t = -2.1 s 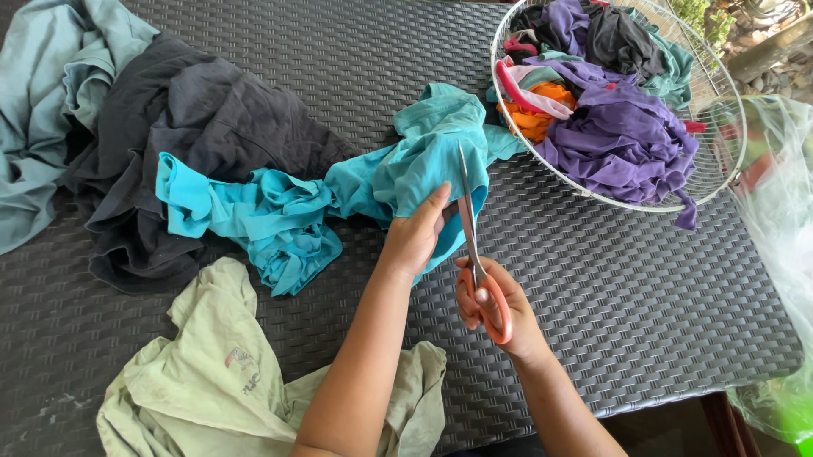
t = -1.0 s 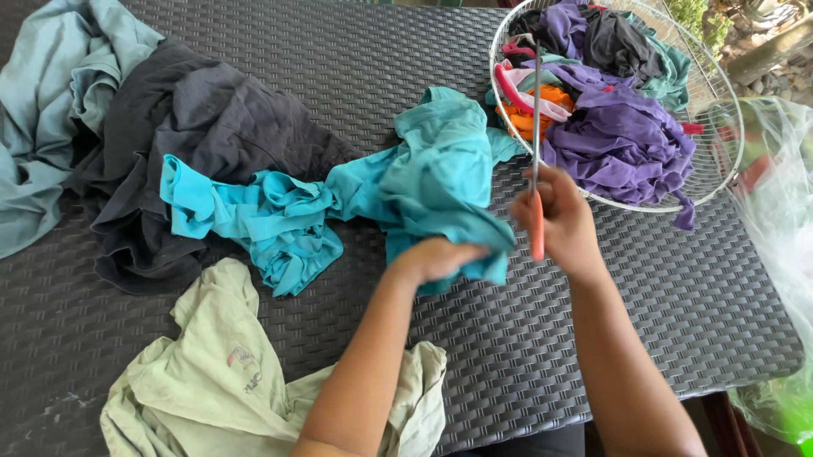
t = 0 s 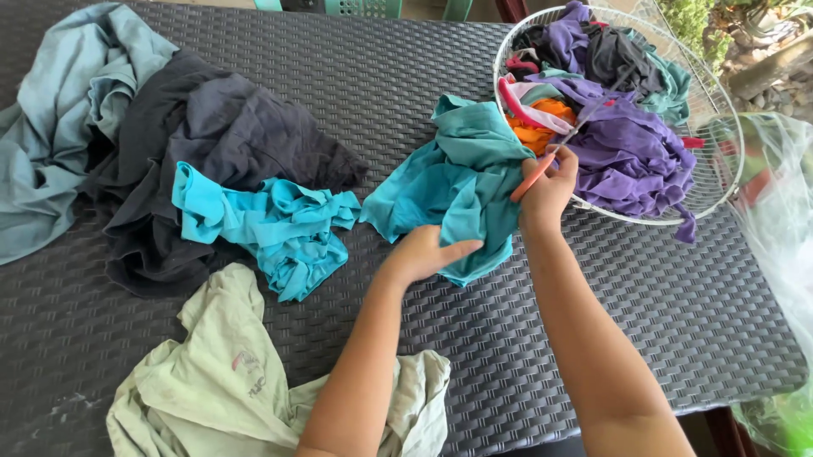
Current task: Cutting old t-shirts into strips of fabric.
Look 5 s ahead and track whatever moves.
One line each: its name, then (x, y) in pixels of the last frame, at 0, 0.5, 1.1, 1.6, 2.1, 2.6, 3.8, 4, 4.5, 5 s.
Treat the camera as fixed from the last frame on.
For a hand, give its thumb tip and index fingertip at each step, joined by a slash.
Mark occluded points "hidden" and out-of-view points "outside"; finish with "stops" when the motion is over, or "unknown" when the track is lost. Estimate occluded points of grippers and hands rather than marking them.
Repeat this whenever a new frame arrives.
orange-handled scissors: (556, 149) (540, 141) (525, 243) (501, 284) (498, 301) (494, 301) (491, 297) stops
turquoise t-shirt: (451, 188) (457, 172) (469, 186) stops
left hand: (477, 251)/(470, 247) (379, 180)/(399, 179) (423, 202)/(436, 198) (430, 205)/(433, 195) (421, 211)/(425, 192) (426, 221)/(429, 204) (432, 231)/(435, 198) (432, 231)/(434, 197) (431, 235)/(435, 202) (438, 239)/(440, 202)
right hand: (525, 164)/(545, 148) (538, 137)/(558, 115) (521, 252)/(530, 219) (504, 302)/(485, 280) (507, 329)/(481, 302) (508, 332)/(477, 304) (501, 318)/(474, 302) stops

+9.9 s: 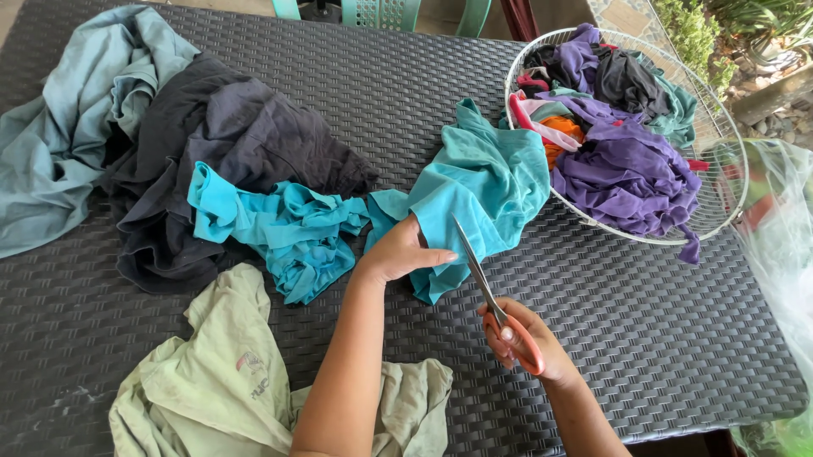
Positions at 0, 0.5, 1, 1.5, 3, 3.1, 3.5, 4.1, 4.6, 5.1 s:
left hand: (450, 258)/(451, 209) (446, 237)/(444, 211) (446, 249)/(450, 214) (444, 255)/(446, 212) (448, 262)/(449, 214) (445, 248)/(447, 222) (436, 240)/(438, 215) (444, 253)/(442, 206) (444, 252)/(442, 206) (433, 244)/(437, 214)
right hand: (506, 329)/(479, 315) (507, 330)/(481, 318) (502, 328)/(474, 313) (494, 328)/(468, 313) stops

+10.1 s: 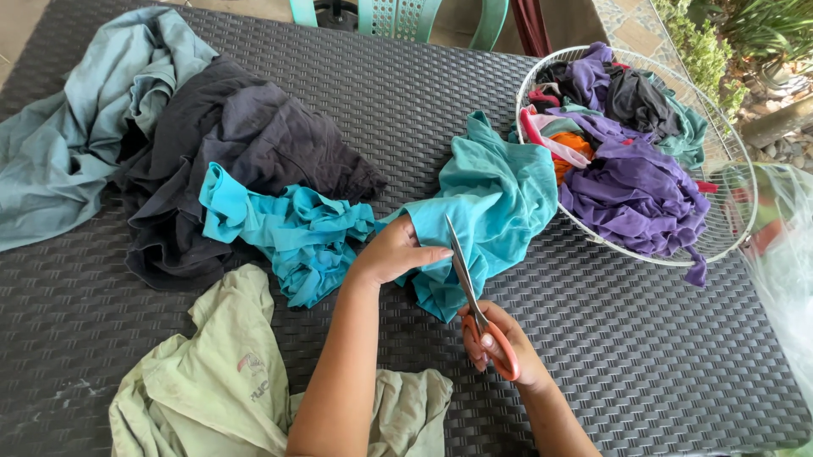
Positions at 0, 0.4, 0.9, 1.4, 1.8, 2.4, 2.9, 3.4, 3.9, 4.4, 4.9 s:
orange-handled scissors: (475, 307) (477, 312) (476, 311) (472, 303) (475, 308) (473, 310) (474, 308) (481, 310) (471, 318) (505, 310) (496, 304)
left hand: (446, 255)/(450, 218) (438, 242)/(441, 214) (440, 252)/(444, 216) (437, 254)/(444, 214) (440, 263)/(445, 217) (436, 243)/(441, 216) (436, 255)/(444, 217) (439, 264)/(449, 219) (399, 213)/(398, 239) (436, 221)/(456, 218) (451, 223)/(459, 218)
right hand: (485, 337)/(459, 315) (485, 339)/(463, 316) (485, 338)/(461, 317) (480, 329)/(458, 311) (485, 333)/(460, 314) (482, 338)/(458, 317) (486, 338)/(459, 315) (488, 338)/(465, 318) (479, 340)/(462, 316) (504, 317)/(508, 321) (492, 315)/(490, 297)

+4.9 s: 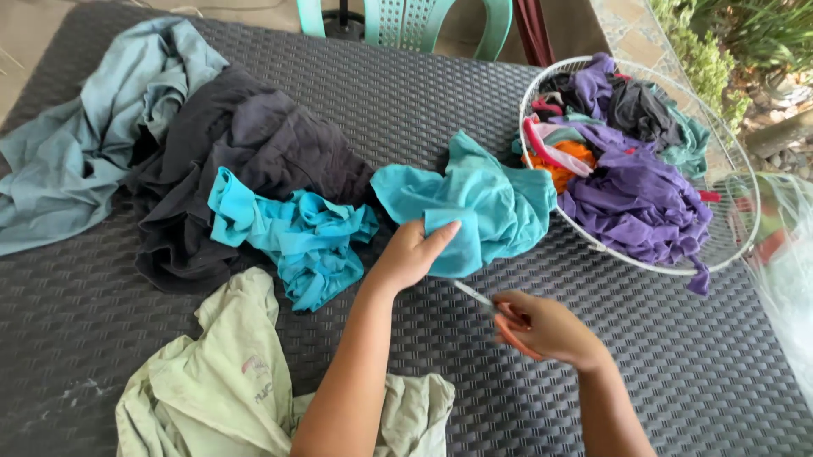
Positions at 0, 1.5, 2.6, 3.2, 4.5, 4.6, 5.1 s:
orange-handled scissors: (498, 308) (493, 331) (481, 333) (478, 310) (470, 306) (471, 309) (468, 322)
left hand: (453, 228)/(461, 224) (437, 211)/(446, 212) (439, 248)/(443, 207) (446, 255)/(448, 203) (447, 263)/(448, 206) (446, 252)/(449, 208) (441, 250)/(445, 211)
right hand: (494, 320)/(492, 302) (516, 367)/(475, 332) (495, 367)/(464, 333) (487, 347)/(460, 311) (477, 336)/(456, 309) (478, 340)/(457, 313) (474, 353)/(452, 325)

